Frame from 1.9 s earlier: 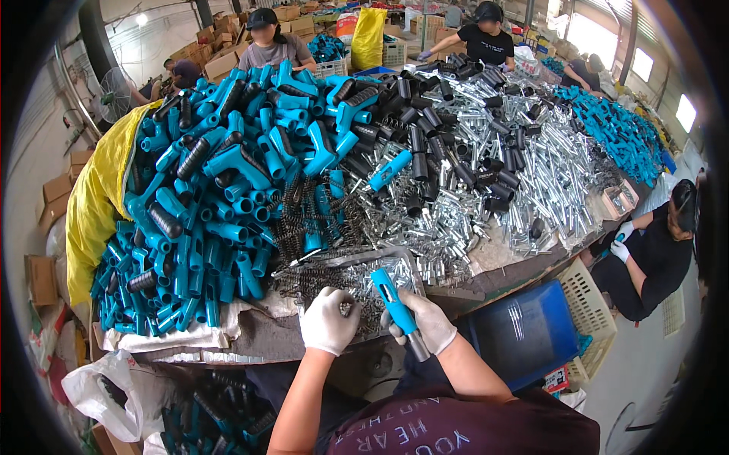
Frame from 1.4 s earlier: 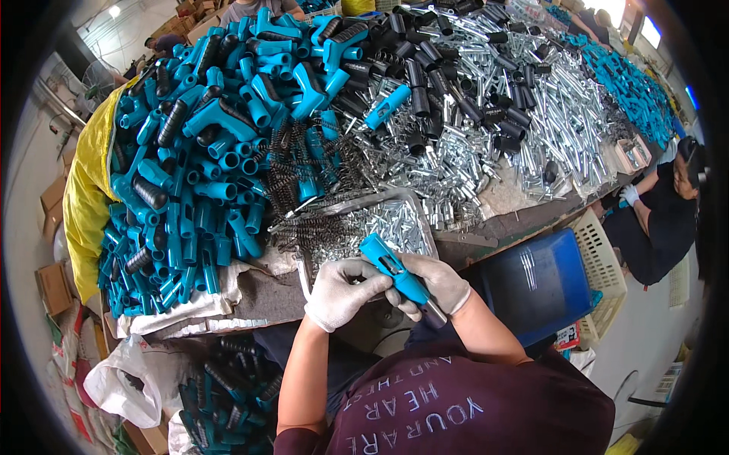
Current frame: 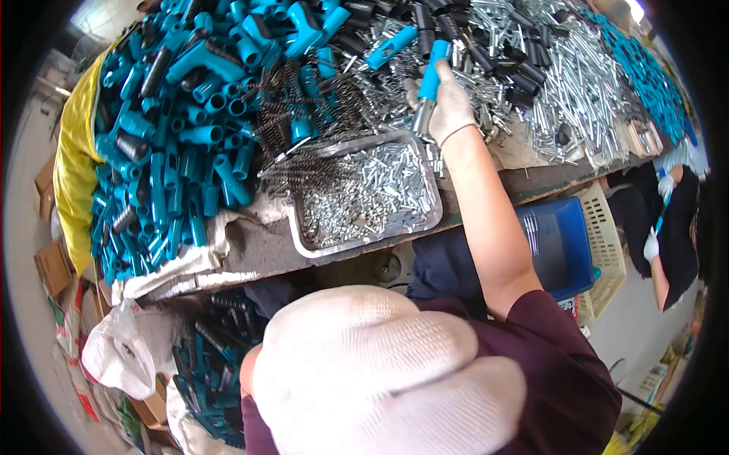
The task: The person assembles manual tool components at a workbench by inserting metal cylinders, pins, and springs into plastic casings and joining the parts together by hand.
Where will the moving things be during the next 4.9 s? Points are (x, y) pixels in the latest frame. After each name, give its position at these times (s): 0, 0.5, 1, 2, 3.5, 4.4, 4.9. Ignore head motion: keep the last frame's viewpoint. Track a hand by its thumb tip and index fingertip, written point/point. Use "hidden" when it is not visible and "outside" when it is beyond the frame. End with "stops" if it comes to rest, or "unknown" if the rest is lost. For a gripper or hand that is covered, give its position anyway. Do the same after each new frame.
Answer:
teal tube casing with metal barrel: (432, 77) (431, 78) (462, 124) (424, 227) (463, 180) (455, 179) (455, 183)
black plastic sleeve: hidden hidden (423, 105) (374, 173) (457, 166) (449, 166) (448, 173)
left hand: (469, 396)/(458, 382) (462, 373)/(473, 355) (451, 367)/(482, 345) (366, 179)/(364, 165) (324, 103)/(321, 101) (440, 124)/(433, 115) (446, 141)/(423, 147)
right hand: (440, 59)/(424, 71) (437, 63)/(421, 73) (487, 99)/(457, 106) (435, 226)/(411, 228) (449, 175)/(453, 164) (445, 179)/(449, 163) (444, 185)/(448, 165)

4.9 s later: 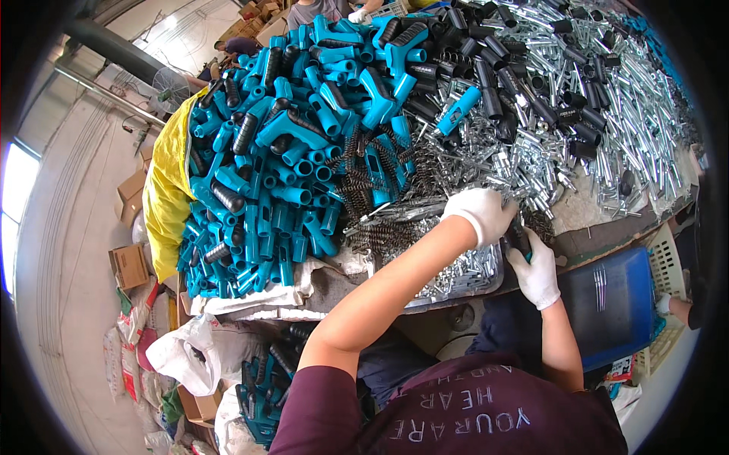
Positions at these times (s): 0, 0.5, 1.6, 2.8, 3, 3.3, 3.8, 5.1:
teal tube casing with metal barrel: (523, 247) (522, 249) (480, 288) (502, 306) hidden hidden hidden (522, 307)
black plastic sleeve: (517, 237) (517, 238) (466, 274) (487, 278) (456, 311) (468, 293) (464, 321) (560, 297)
teal pistol-grip handle: (288, 125) (285, 99) (429, 185) (421, 236) (406, 266) (422, 247) (427, 270) (609, 270)
left hand: (514, 208)/(495, 212) (296, 128)/(297, 123) (446, 206)/(413, 194) (364, 196)/(436, 197) (408, 195)/(444, 191) (429, 189)/(466, 194) (464, 197)/(489, 205) (502, 164)/(484, 159)
right hand: (512, 249)/(518, 228) (509, 250)/(520, 231) (460, 294)/(472, 264) (491, 299)/(477, 311) (467, 323)/(452, 314) (476, 310)/(464, 305) (480, 320)/(465, 323) (502, 321)/(489, 286)

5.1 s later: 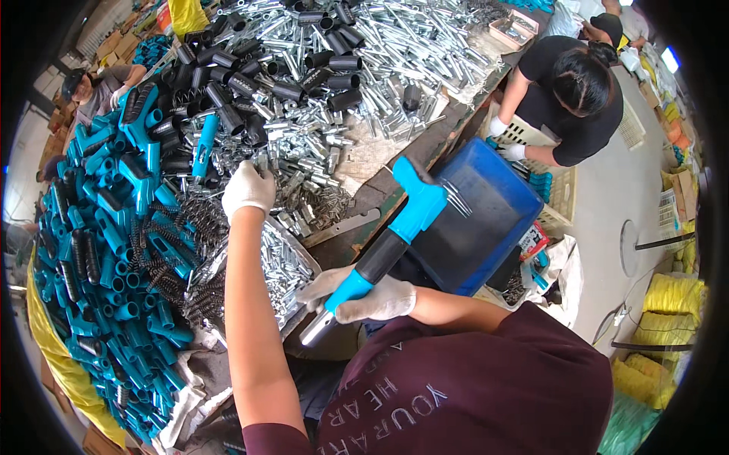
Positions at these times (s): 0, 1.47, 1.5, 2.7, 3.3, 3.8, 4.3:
teal tube casing with metal barrel: (347, 292) (338, 306) (333, 303) (326, 323) (319, 290) (317, 279) (330, 272)
black plastic sleeve: (382, 257) (362, 281) (353, 278) (326, 277) (315, 247) (306, 235) (330, 232)
teal pistol-grip handle: (421, 196) (382, 256) (368, 253) (314, 220) (307, 201) (292, 186) (330, 196)
left hand: (269, 168)/(253, 174) (287, 364)/(293, 361) (291, 364)/(283, 354) (351, 378)/(345, 365) (335, 354)/(331, 362) (334, 336)/(327, 341) (335, 339)/(343, 344)
right hand: (334, 319)/(302, 296) (319, 343)/(305, 319) (316, 339)/(304, 315) (317, 356)/(314, 345) (301, 317)/(306, 312) (310, 310)/(312, 301) (313, 298)/(318, 293)

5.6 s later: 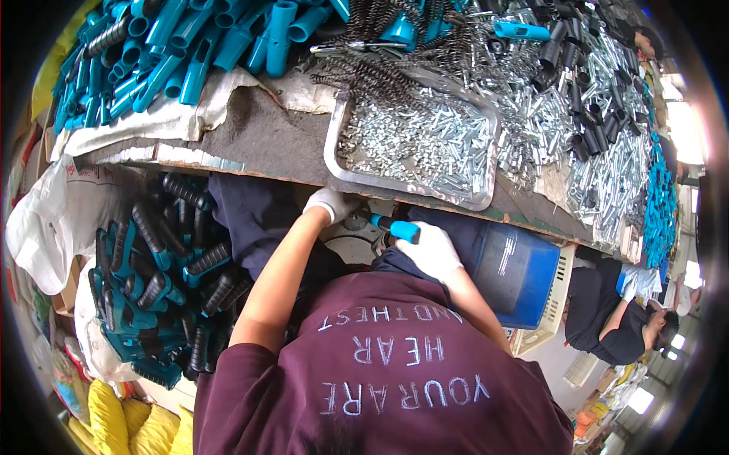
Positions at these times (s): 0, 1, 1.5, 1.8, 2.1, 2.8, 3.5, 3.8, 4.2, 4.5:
teal tube casing with metal barrel: (377, 220) hidden hidden hidden hidden (158, 397) hidden hidden hidden hidden
black plastic sleeve: (386, 224) hidden hidden hidden hidden (141, 404) hidden hidden hidden hidden
teal pistol-grip handle: (404, 231) hidden hidden hidden hidden (113, 417) hidden hidden hidden hidden
white plastic bag of springs: (59, 222) (59, 222) (59, 222) (59, 222) (59, 222) (59, 222) (40, 242) (42, 227) (51, 228) (51, 228)
left hand: (352, 206)/(349, 193) (371, 226)/(369, 216) (367, 274)/(383, 260) (394, 270)/(399, 256) (408, 250)/(395, 239) (134, 428)/(124, 407) (65, 168)/(53, 167) (73, 197)/(53, 178) (107, 240)/(98, 239) (129, 192)/(131, 217)
right hand: (403, 243)/(410, 232) (374, 221)/(372, 212) (343, 225)/(348, 218) (349, 237)/(360, 223) (387, 207)/(375, 208) (403, 191)/(389, 193) stops

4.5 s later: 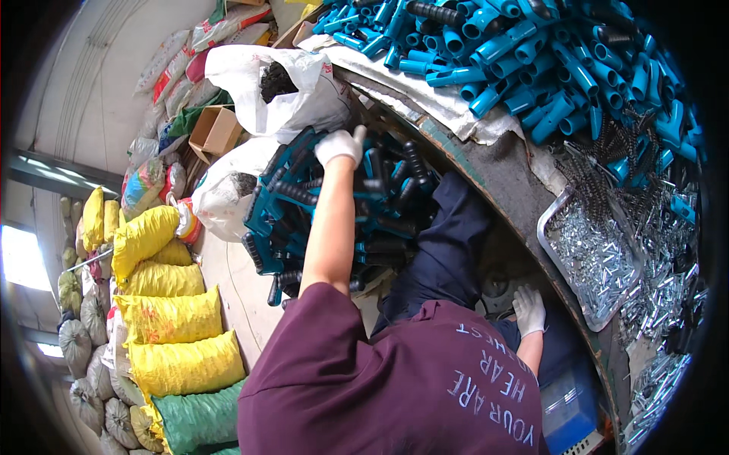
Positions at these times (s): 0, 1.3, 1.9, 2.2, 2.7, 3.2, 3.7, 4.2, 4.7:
metal piston rod: hidden hidden hidden hidden hidden hidden hidden (552, 181) (533, 179)
left hand: (362, 126)/(344, 143) (289, 151)/(284, 168) (310, 157)/(304, 156) (309, 146)/(312, 147) (569, 210)/(581, 182) (546, 181)/(552, 166) (546, 182)/(554, 166) (548, 194)/(547, 189) (530, 187)/(526, 186)
right hand: (537, 292)/(526, 284) (538, 291)/(526, 285) (539, 291)/(527, 287) (536, 289)/(523, 285) (567, 346)/(561, 321) (660, 270)/(663, 261) (685, 261)/(686, 267) (697, 273)/(697, 273) unknown

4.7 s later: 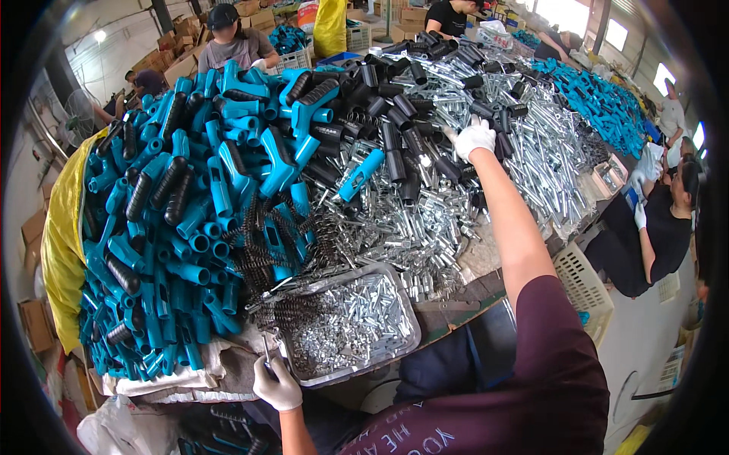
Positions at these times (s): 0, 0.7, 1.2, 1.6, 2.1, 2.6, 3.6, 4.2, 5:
metal piston rod: (267, 349) (257, 355) (290, 373) (306, 385) hidden hidden hidden hidden hidden
slotted metal cylinder: hidden (389, 290) (349, 385) (334, 388) (277, 350) (318, 369) (240, 339) (246, 337) (375, 362)
long thin metal pin: hidden hidden hidden hidden hidden hidden hidden (507, 305) (395, 356)
left hand: (270, 357)/(270, 356) (265, 364)/(260, 358) (305, 381)/(314, 366) (313, 391)/(302, 381) (283, 358)/(279, 354) (323, 378)/(309, 361) (247, 345)/(253, 352) (249, 342)/(253, 349) (382, 379)/(367, 373)
right hand: (445, 132)/(472, 129) (401, 274)/(392, 260) (341, 395)/(333, 380) (351, 371)/(338, 379) (329, 283)/(352, 271) (365, 336)/(354, 322) (473, 325)/(468, 331) (503, 311)/(504, 311) (399, 349)/(390, 347)

